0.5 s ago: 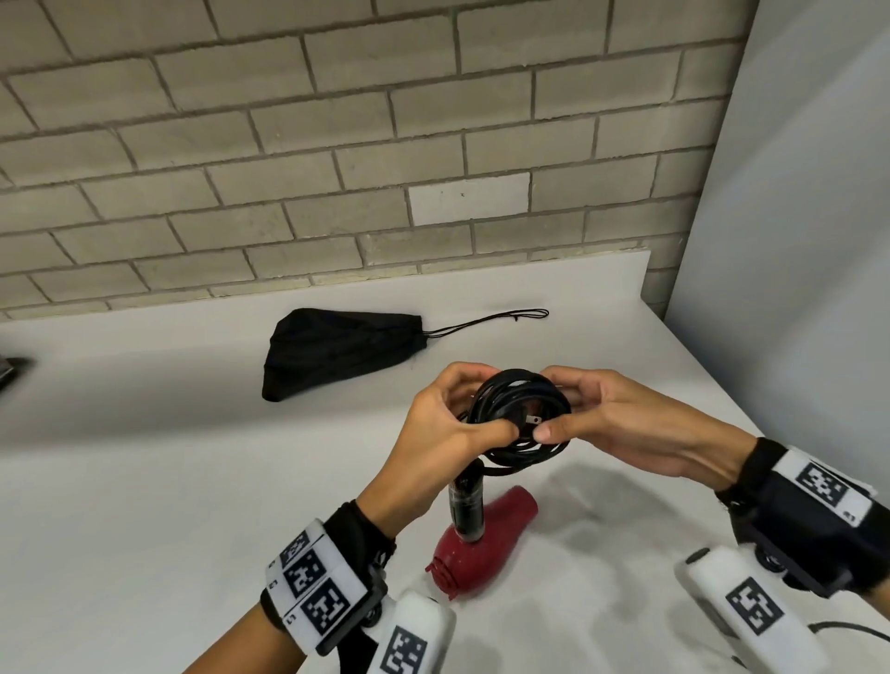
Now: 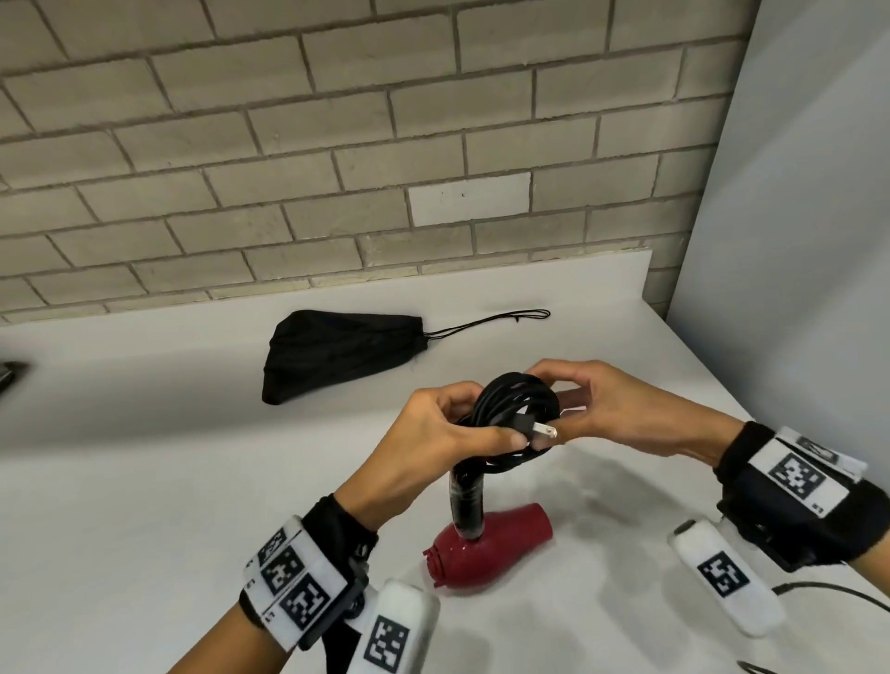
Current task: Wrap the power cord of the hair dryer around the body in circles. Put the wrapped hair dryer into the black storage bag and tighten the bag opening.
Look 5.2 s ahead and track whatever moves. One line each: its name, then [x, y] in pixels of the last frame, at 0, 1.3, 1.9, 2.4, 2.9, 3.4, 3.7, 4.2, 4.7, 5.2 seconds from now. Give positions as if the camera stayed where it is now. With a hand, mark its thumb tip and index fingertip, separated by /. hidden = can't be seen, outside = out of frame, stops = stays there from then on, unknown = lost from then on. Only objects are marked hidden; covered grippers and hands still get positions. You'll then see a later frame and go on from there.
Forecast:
red hair dryer with black cord: [469, 514] [469, 512] [472, 512] [471, 519] [521, 470] [551, 439] [564, 426] stops
left hand: [520, 440]/[511, 421] [509, 390]/[506, 386] [506, 395]/[490, 403] [517, 433]/[468, 407] unknown
right hand: [528, 442]/[511, 396] [522, 424]/[516, 406] [526, 449]/[518, 316] [490, 470]/[472, 414] unknown

